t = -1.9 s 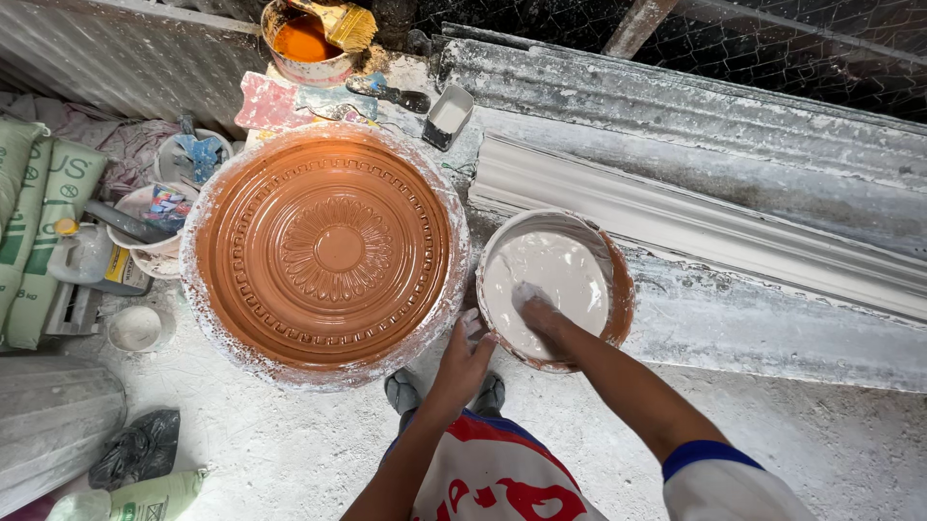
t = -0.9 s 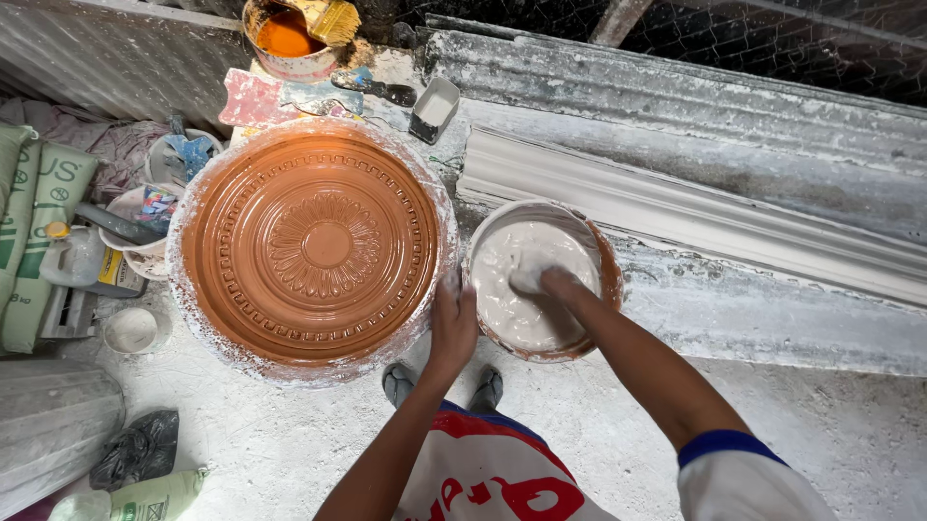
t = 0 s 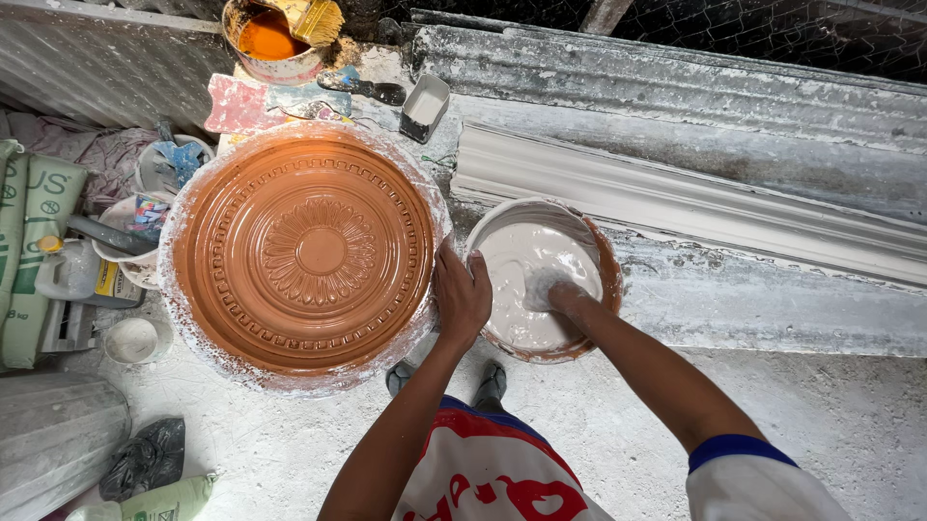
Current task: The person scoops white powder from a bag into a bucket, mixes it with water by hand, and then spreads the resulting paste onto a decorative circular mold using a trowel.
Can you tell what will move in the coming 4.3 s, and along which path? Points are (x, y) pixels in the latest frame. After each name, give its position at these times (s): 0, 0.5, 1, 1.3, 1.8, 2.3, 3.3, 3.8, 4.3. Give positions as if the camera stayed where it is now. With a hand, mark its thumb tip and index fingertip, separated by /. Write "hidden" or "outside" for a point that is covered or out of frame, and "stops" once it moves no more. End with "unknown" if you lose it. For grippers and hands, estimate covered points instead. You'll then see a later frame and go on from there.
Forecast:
right hand: (529, 293)/(526, 278) (536, 299)/(538, 301) (524, 303)/(526, 305) (528, 290)/(529, 294) (504, 300)/(507, 303) (496, 291)/(497, 293) (505, 273)/(498, 278) (517, 285)/(516, 284) (507, 320)/(526, 324)

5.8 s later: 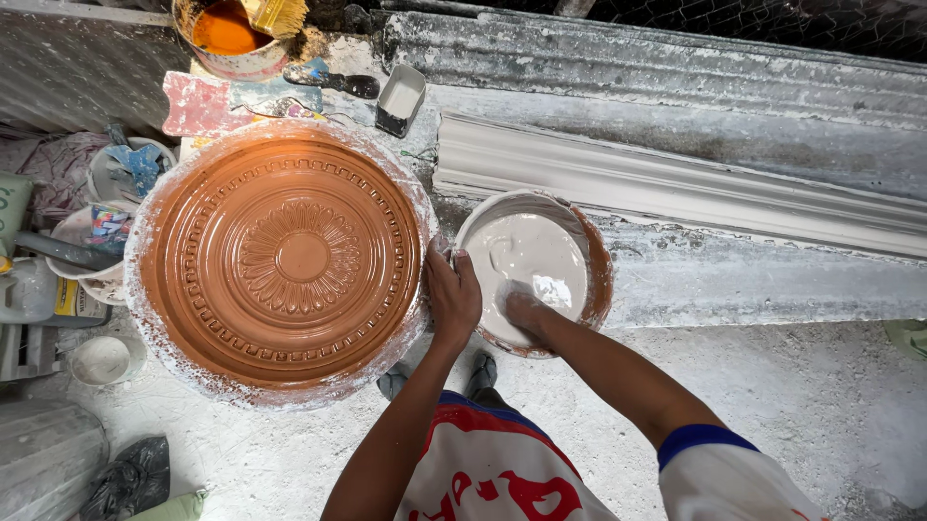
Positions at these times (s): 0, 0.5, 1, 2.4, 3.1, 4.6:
plaster-coated plastic scoop: (400, 100) (400, 100) (400, 100) (337, 296) (362, 387) (366, 313)
left hand: (464, 253)/(433, 239) (462, 251)/(435, 236) (394, 122)/(362, 111) (308, 326)/(310, 312) (343, 430)/(344, 412) (337, 341)/(341, 326)
right hand: (491, 307)/(495, 297) (502, 258)/(507, 257) (520, 261)/(514, 256) (517, 368)/(533, 367) (517, 295)/(523, 272) (511, 294)/(516, 278)

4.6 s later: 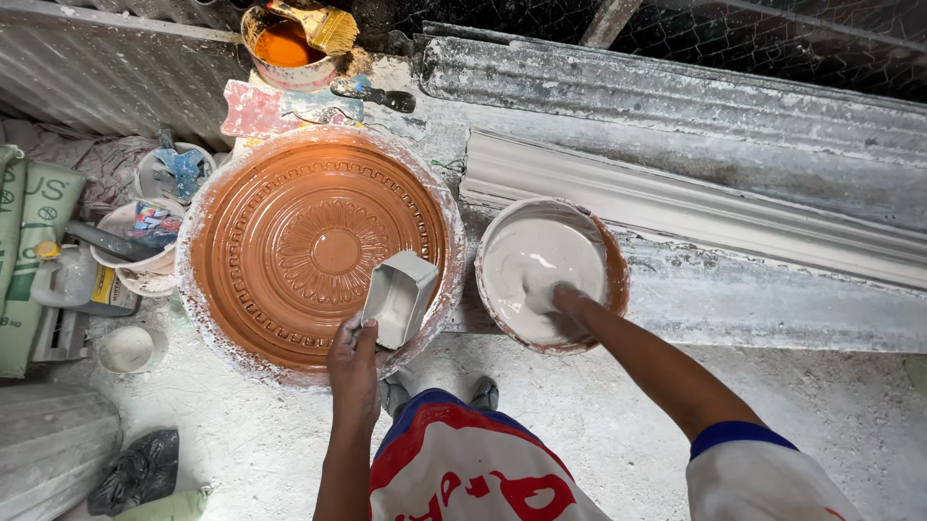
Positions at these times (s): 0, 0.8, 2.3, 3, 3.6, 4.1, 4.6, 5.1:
plaster-coated plastic scoop: (398, 298) (437, 328) (453, 373) (447, 371) (425, 354) (424, 341) (422, 331) (424, 327)
left hand: (370, 321)/(374, 309) (405, 338)/(411, 326) (467, 393)/(437, 379) (430, 383)/(413, 373) (409, 370)/(394, 359) (406, 358)/(392, 345) (404, 347)/(389, 334) (404, 342)/(390, 329)
right hand: (530, 299)/(534, 286) (528, 307)/(526, 302) (513, 280)/(522, 269) (505, 299)/(505, 293) (525, 316)/(522, 306) (538, 304)/(539, 294) (512, 307)/(517, 312) (511, 294)/(513, 294)

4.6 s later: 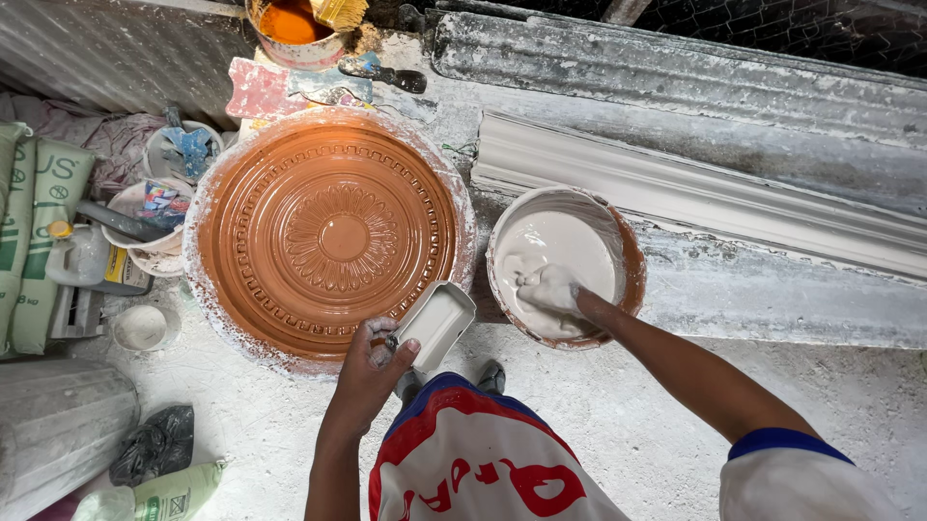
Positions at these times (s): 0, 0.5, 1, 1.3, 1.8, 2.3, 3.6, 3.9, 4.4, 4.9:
plaster-coated plastic scoop: (433, 324) (435, 320) (431, 320) (431, 321) (437, 312) (466, 284) (556, 268) (566, 274) (571, 260) (557, 252)
left hand: (415, 341)/(400, 326) (415, 335)/(400, 321) (407, 335)/(394, 318) (407, 337)/(392, 318) (416, 328)/(401, 310) (447, 307)/(429, 280) (557, 287)/(559, 265) (546, 276)/(545, 268) (549, 270)/(544, 245) (527, 271)/(529, 246)
right hand: (524, 297)/(528, 302) (523, 283)/(525, 283) (555, 271)/(554, 271) (525, 273)/(524, 273) (548, 277)/(539, 276) (582, 236)/(577, 247) (735, 319)/(724, 315) (734, 316)/(722, 312) (706, 292)/(692, 291) (691, 270)/(672, 274)

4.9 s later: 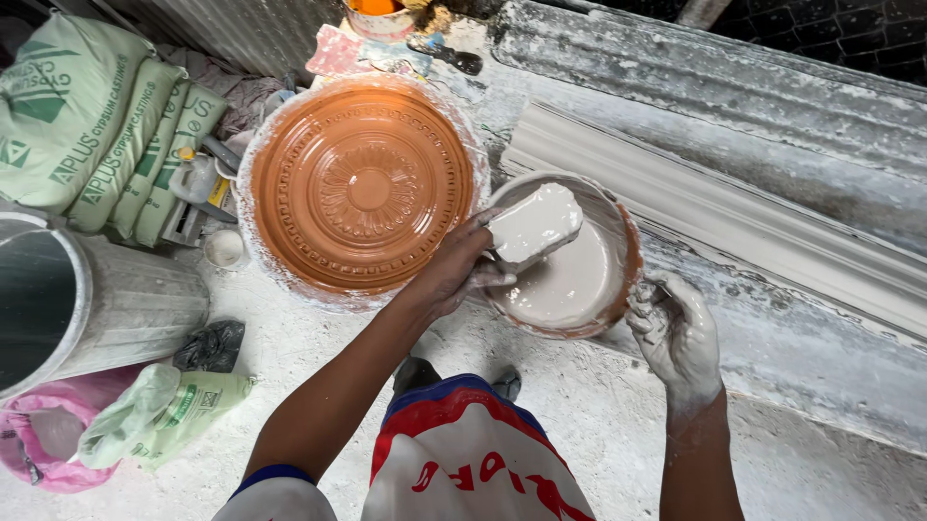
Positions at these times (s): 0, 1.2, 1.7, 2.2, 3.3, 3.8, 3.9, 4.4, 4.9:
plaster-coated plastic scoop: (533, 226) (296, 102) (348, 83) (410, 111) (322, 226) (231, 129) (241, 111) (257, 113) (292, 144)
left hand: (495, 235)/(510, 216) (271, 109)/(277, 97) (328, 89)/(336, 74) (392, 120)/(396, 99) (303, 253)/(320, 226) (233, 172)/(238, 143) (238, 157)/(243, 126) (250, 154)/(259, 122) (288, 188)/(294, 153)
right hand: (678, 278)/(655, 278) (422, 259)/(415, 255) (437, 274)/(430, 269) (441, 279)/(436, 278) (419, 277)/(417, 276) (406, 257)/(398, 257) (407, 257)/(401, 257) (416, 254)/(412, 256) (419, 243)/(417, 243)

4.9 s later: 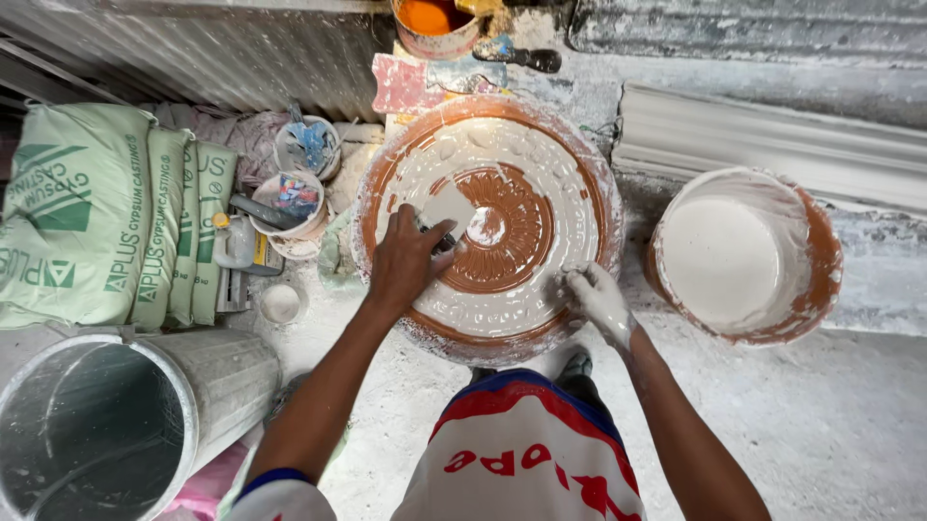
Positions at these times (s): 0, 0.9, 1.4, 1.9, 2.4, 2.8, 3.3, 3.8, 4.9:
plaster-coated plastic scoop: (446, 214) (762, 243) (717, 260) (759, 240) (541, 245) (479, 267) (500, 245) (485, 194) (490, 245)
left hand: (451, 261)/(453, 224) (753, 272)/(761, 251) (704, 259)/(694, 244) (725, 259)/(718, 225) (519, 265)/(509, 238) (460, 286)/(452, 267) (484, 255)/(471, 239) (474, 204)/(454, 191) (502, 289)/(496, 253)
right hand: (573, 275)/(565, 273) (917, 330)/(896, 318) (923, 322)/(898, 314) (901, 293)/(877, 287) (848, 277)/(828, 275) (800, 267)/(779, 266) (770, 270)/(749, 268) (768, 273)/(747, 271) (677, 263)/(658, 262)

